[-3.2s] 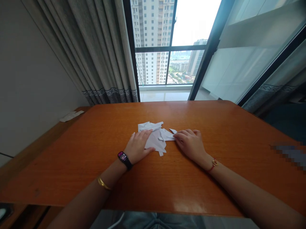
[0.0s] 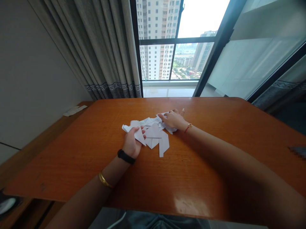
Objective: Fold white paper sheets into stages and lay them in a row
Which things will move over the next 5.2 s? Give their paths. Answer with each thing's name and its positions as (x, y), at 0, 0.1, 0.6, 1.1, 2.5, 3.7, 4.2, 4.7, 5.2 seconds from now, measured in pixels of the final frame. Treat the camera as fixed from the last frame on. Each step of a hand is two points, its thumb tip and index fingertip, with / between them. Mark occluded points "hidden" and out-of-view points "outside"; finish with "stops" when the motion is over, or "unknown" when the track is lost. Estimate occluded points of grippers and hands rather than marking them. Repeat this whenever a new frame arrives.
stack of triangular folded white papers: (136, 133) (135, 132) (137, 134) (139, 128) (179, 144) hidden hidden (193, 104) (198, 104)
left hand: (139, 128)/(140, 126) (138, 127)/(139, 125) (137, 123)/(140, 124) (137, 118)/(142, 120) (172, 151)/(172, 149) (173, 148)/(170, 141) (176, 153)/(175, 149) (177, 156)/(176, 150) (174, 152)/(174, 151)

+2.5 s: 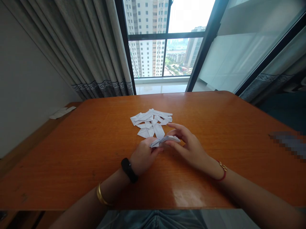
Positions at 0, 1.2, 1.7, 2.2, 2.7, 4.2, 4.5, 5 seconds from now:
stack of triangular folded white papers: (164, 141) hidden hidden (183, 99) stops
stack of long folded white papers: hidden hidden hidden hidden hidden (136, 127) (143, 126) (142, 124)
left hand: (163, 148)/(163, 146) (164, 144)/(161, 138) (167, 149)/(166, 145) (167, 152)/(167, 147) (165, 148)/(165, 147) (142, 128)/(141, 129) (145, 127)/(144, 126) (148, 128)/(147, 121)

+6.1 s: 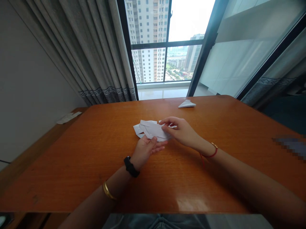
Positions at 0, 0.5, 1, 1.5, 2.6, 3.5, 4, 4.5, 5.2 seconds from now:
stack of long folded white papers: (154, 131) (157, 129) (154, 134) (155, 136) (160, 133) (192, 114) stops
stack of V-shaped folded white papers: (167, 124) (167, 124) (167, 124) (167, 124) (167, 124) (167, 124) (167, 124) (165, 126) (160, 131)
left hand: (160, 136)/(158, 131) (158, 135)/(158, 129) (162, 139)/(159, 135) (158, 141)/(148, 124) (153, 136)/(153, 133) unknown
right hand: (164, 126)/(160, 124) (165, 124)/(162, 122) (163, 133)/(159, 128) (166, 135)/(163, 134) (168, 128)/(170, 127) (197, 111)/(201, 110) (183, 125)/(182, 120) unknown

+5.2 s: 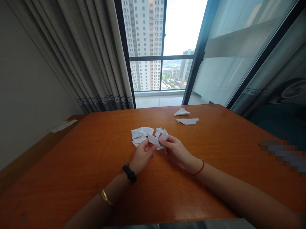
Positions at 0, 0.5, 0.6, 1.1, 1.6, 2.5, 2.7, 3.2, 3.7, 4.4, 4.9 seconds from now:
stack of V-shaped folded white papers: (158, 138) (156, 145) (153, 142) (145, 140) (156, 140) (171, 159) (170, 160) (169, 158) (152, 140) (155, 140) (160, 143)
creased white paper square: (138, 143) (138, 143) (138, 143) (138, 143) (138, 143) (138, 143) (138, 143) (141, 146) (150, 166) stops
left hand: (158, 145)/(156, 145) (157, 145)/(158, 147) (154, 142)/(153, 144) (150, 141)/(148, 138) (155, 147)/(155, 142) (165, 164)/(174, 157) (164, 167)/(174, 159) (166, 160)/(170, 156) (156, 144)/(154, 140) (158, 147)/(158, 143) (160, 148)/(161, 147)
right hand: (160, 140)/(160, 142) (156, 142)/(154, 141) (158, 134)/(156, 131) (164, 136)/(165, 135) (163, 149)/(159, 148) (158, 133)/(159, 134) (142, 148)/(142, 141) (143, 146)/(144, 143) (173, 133)/(171, 131) (162, 155)/(154, 149) (162, 147)/(160, 147)

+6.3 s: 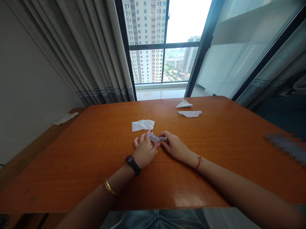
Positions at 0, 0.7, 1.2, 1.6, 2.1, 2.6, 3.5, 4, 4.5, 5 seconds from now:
stack of long folded white papers: (190, 114) (190, 114) (190, 114) (190, 114) (190, 114) (190, 114) (185, 110) stops
stack of V-shaped folded white papers: (158, 139) (162, 139) (161, 139) (188, 124) (194, 122) (193, 124) (190, 125) (193, 125) (194, 126) (195, 123)
left hand: (158, 143)/(154, 130) (164, 144)/(160, 136) (162, 144)/(161, 143) (160, 146)/(160, 140) (148, 140)/(147, 137) (149, 142)/(149, 141) (149, 142)/(148, 141) (149, 143)/(149, 142) (147, 141)/(146, 140) (149, 143)/(149, 141)
right hand: (162, 141)/(159, 138) (163, 143)/(165, 138) (163, 139)/(162, 140) (187, 122)/(191, 124) (193, 122)/(198, 123) (196, 121)/(197, 120) (186, 121)/(185, 113) (194, 132)/(188, 123) (195, 132)/(190, 121) (196, 128)/(191, 121)

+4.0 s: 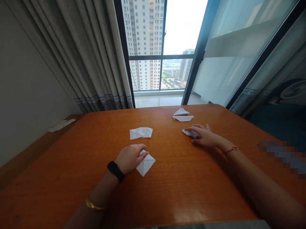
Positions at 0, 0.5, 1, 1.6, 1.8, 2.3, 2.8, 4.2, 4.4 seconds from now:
stack of V-shaped folded white papers: (191, 133) (192, 133) (192, 131) (190, 128) (190, 128) (162, 144) (165, 146) (187, 127) (187, 127)
left hand: (147, 152)/(147, 150) (145, 150)/(145, 148) (147, 152)/(147, 150) (148, 153)/(148, 150) (149, 154)/(149, 151) (161, 148)/(161, 146) (162, 147)/(164, 143) (151, 144)/(150, 143) (146, 147)/(140, 147)
right hand: (192, 140)/(185, 131) (193, 140)/(188, 129) (194, 136)/(189, 129) (187, 127)/(198, 129) (187, 131)/(198, 131) (163, 149)/(162, 146) (168, 146)/(168, 146) (186, 129)/(191, 127) (188, 128)/(191, 127)

